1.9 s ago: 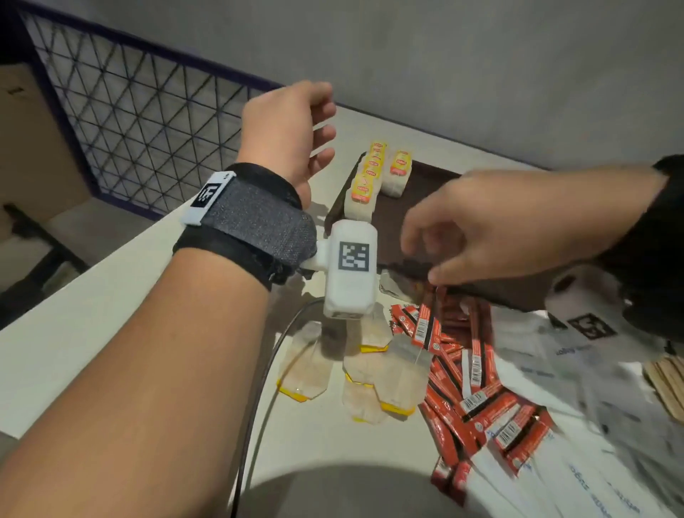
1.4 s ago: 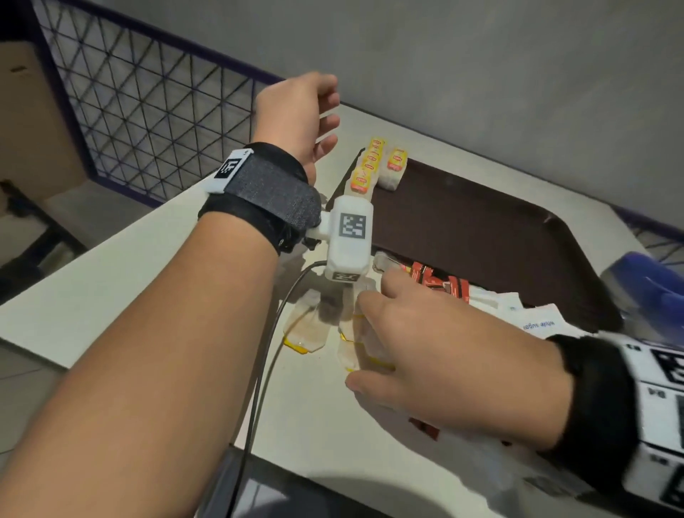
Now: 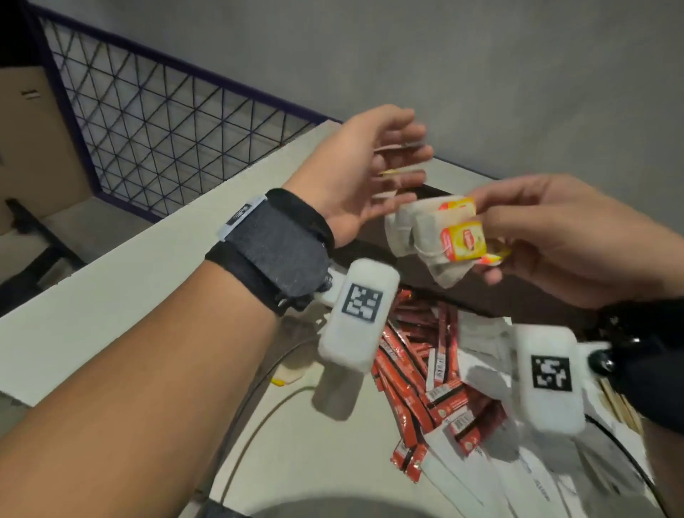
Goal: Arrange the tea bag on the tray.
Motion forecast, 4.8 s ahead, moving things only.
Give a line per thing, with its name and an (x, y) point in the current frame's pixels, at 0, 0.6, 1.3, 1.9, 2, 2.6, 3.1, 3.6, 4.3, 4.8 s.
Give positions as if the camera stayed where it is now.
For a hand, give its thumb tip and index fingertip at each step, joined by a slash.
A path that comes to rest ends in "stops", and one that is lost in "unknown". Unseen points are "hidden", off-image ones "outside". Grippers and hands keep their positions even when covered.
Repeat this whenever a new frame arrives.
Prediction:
tea bag with yellow tag: (470, 251) (484, 248) (463, 211) (471, 204) (478, 200) (458, 227) (445, 222) (452, 220) (428, 200) (424, 199)
small bunch of tea bags: (433, 235) (456, 236) (434, 215) (422, 207) (417, 210) (415, 214) (410, 219) (419, 221) (398, 228) (396, 224)
left hand: (411, 120)/(425, 139) (477, 246)/(478, 223) (470, 208)/(463, 204) (454, 196)/(450, 194) (438, 199)/(441, 198) (439, 180)/(452, 184) (444, 174)/(452, 190) (460, 181)/(462, 193) (437, 180)/(441, 178) (439, 175)/(443, 176)
right hand: (469, 231)/(452, 236) (477, 232)/(474, 232) (482, 203)/(483, 209) (494, 193)/(495, 199) (500, 187)/(500, 193) (475, 206)/(469, 199) (461, 201)/(455, 187) (463, 197)/(462, 194) (456, 178)/(459, 171) (448, 177)/(454, 166)

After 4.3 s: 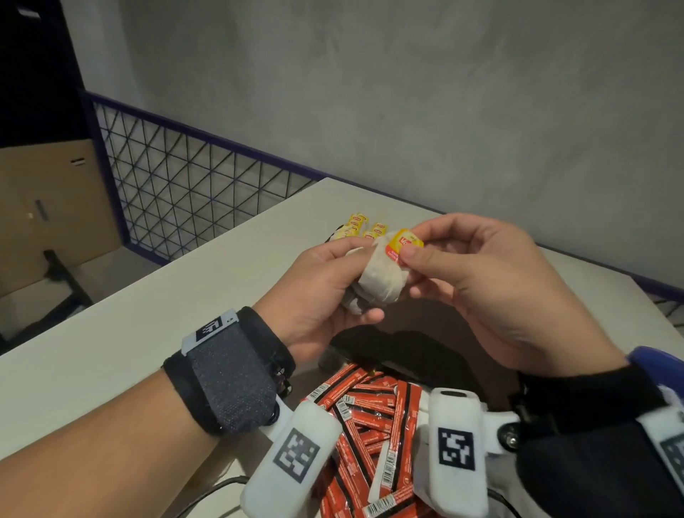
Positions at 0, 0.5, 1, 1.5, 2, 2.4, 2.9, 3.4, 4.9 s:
tea bag with yellow tag: (386, 268) (384, 267) (401, 249) (396, 251) (358, 264) (355, 267) (354, 262) hidden hidden
small bunch of tea bags: (357, 297) (353, 292) (353, 275) (275, 227) (276, 230) (273, 225) (266, 212) (390, 227) (457, 264)
tea bag with yellow tag: hidden hidden hidden hidden hidden hidden hidden (377, 236) (459, 271)
left hand: (387, 251)/(395, 247) (386, 246)/(395, 245) (363, 252)/(380, 245) (271, 216)/(283, 203) (270, 216)/(289, 210) (267, 212)/(289, 202) (265, 207)/(277, 185) (390, 241)/(410, 235) (437, 262)/(451, 259)
right hand: (398, 252)/(403, 244) (396, 248)/(403, 236) (414, 236)/(418, 237) (400, 243)/(401, 243) (364, 261)/(365, 260) (345, 275)/(362, 263) (355, 263)/(377, 239) (490, 224)/(471, 221) (471, 250)/(499, 225)

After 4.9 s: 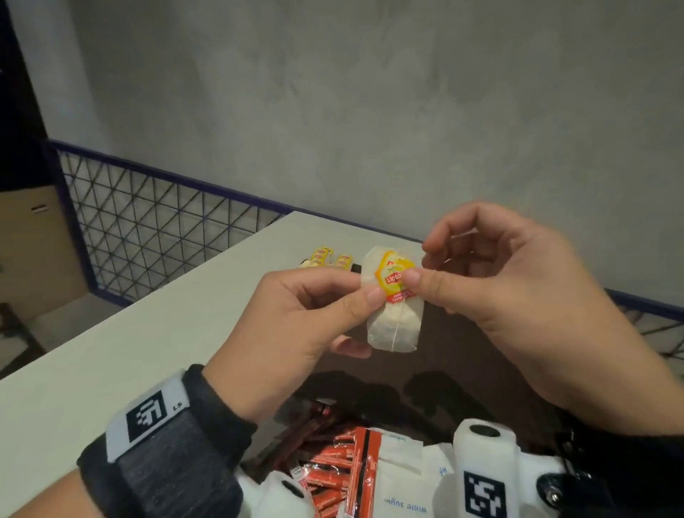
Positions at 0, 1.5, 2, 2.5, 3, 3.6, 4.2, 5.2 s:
small bunch of tea bags: (392, 300) (373, 310) (334, 264) (334, 255) (352, 283) (375, 311) (361, 315) (303, 311)
tea bag with yellow tag: (394, 308) (381, 321) (385, 350) (376, 344) (366, 298) (376, 315) (360, 320) (304, 317)
left hand: (373, 299)/(388, 295) (354, 288)/(374, 289) (323, 256)/(344, 264) (319, 261)/(340, 256) (341, 275)/(358, 281) (364, 297)/(390, 302) (357, 283)/(375, 301) (186, 222)/(193, 229)
right hand: (402, 286)/(428, 258) (378, 299)/(370, 290) (377, 330)/(361, 301) (371, 322)/(354, 295) (392, 284)/(381, 259) (376, 286)/(378, 274) (366, 284)/(366, 294) (302, 308)/(317, 303)

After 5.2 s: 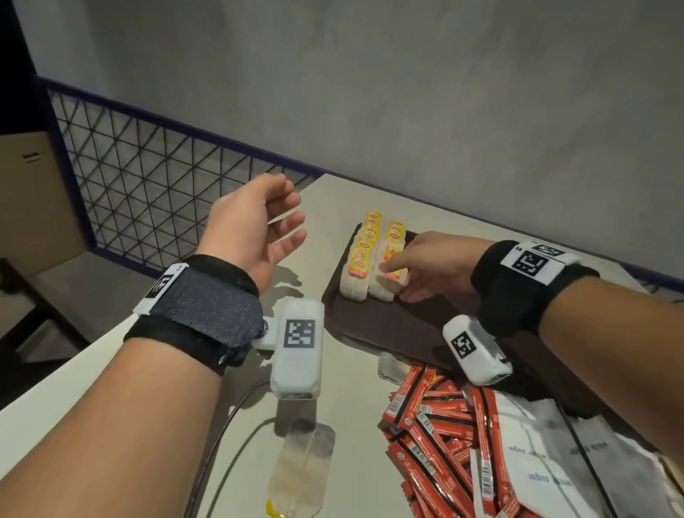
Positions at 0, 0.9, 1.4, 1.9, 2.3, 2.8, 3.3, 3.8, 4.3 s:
tea bag with yellow tag: (393, 368) (377, 360) (382, 363) (407, 280) (412, 242) (402, 262) (389, 280) (383, 281) hidden
left hand: (284, 178)/(291, 185) (289, 175)/(296, 183) (292, 176)/(299, 185) (360, 193)/(371, 207) (407, 235)/(414, 239) (414, 259)/(411, 249) (343, 196)/(336, 190) (317, 190)/(315, 187) (314, 188)/(312, 183)
right hand: (380, 273)/(388, 269) (386, 365)/(355, 366) (383, 374)/(377, 368) (419, 296)/(425, 301) (420, 269)/(408, 277) (409, 236)/(407, 242) (400, 269)/(401, 263) (395, 274)/(395, 271) (373, 300)/(371, 294)

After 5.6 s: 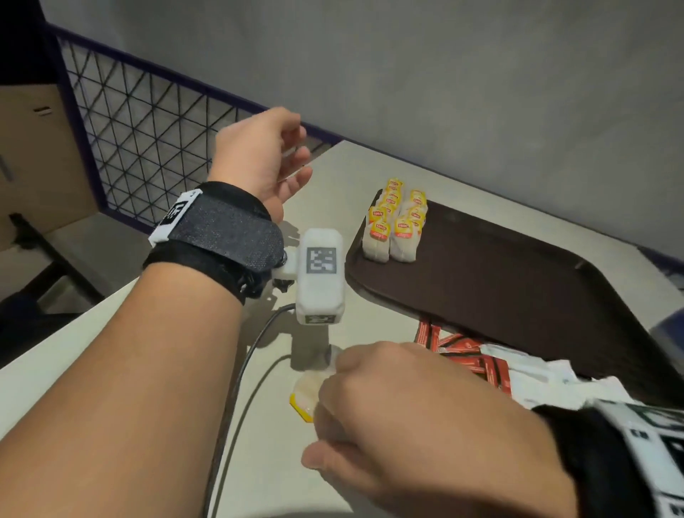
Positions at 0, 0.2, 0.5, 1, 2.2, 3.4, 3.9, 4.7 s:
tea bag with yellow tag: (309, 392) (323, 391) (348, 390) (404, 387) (446, 196) (435, 189) (432, 198) (434, 185)
left hand: (299, 121)/(298, 123) (300, 130)/(300, 131) (303, 127)/(303, 127) (385, 122)/(381, 127) (447, 195)/(449, 194) (439, 171)/(441, 187) (433, 190)/(439, 188) (431, 168)/(438, 173)

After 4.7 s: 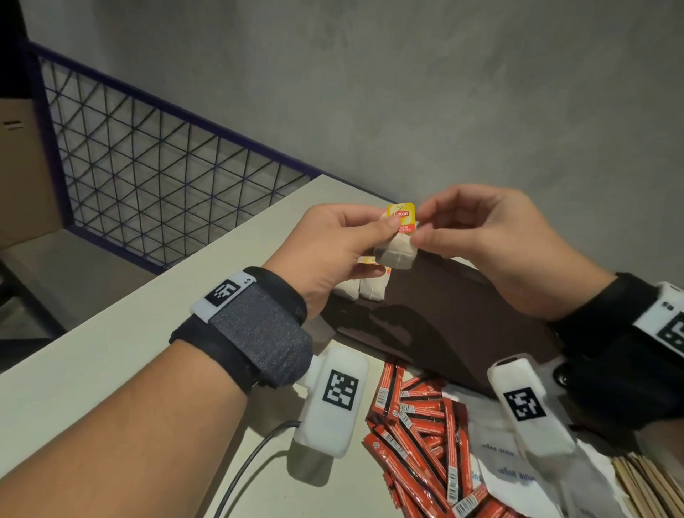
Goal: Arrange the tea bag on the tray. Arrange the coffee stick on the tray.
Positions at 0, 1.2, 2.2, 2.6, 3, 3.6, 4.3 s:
tea bag with yellow tag: (398, 236) (378, 290) (375, 285) (387, 292) (400, 300) stops
pile of red coffee sticks: (419, 438) (419, 438) (419, 438) (419, 438) (401, 454) (403, 416) (378, 395)
few red coffee sticks: hidden hidden (485, 517) (485, 517) (469, 505) outside hidden
left hand: (395, 219)/(403, 223) (355, 215)/(360, 208) (375, 229)/(377, 229) (487, 342)/(480, 311) outside/(441, 440) outside/(443, 396) (423, 437)/(393, 403)
right hand: (413, 240)/(416, 222) (386, 293)/(391, 287) (385, 283)/(399, 272) outside/(440, 409) outside/(473, 481) outside outside

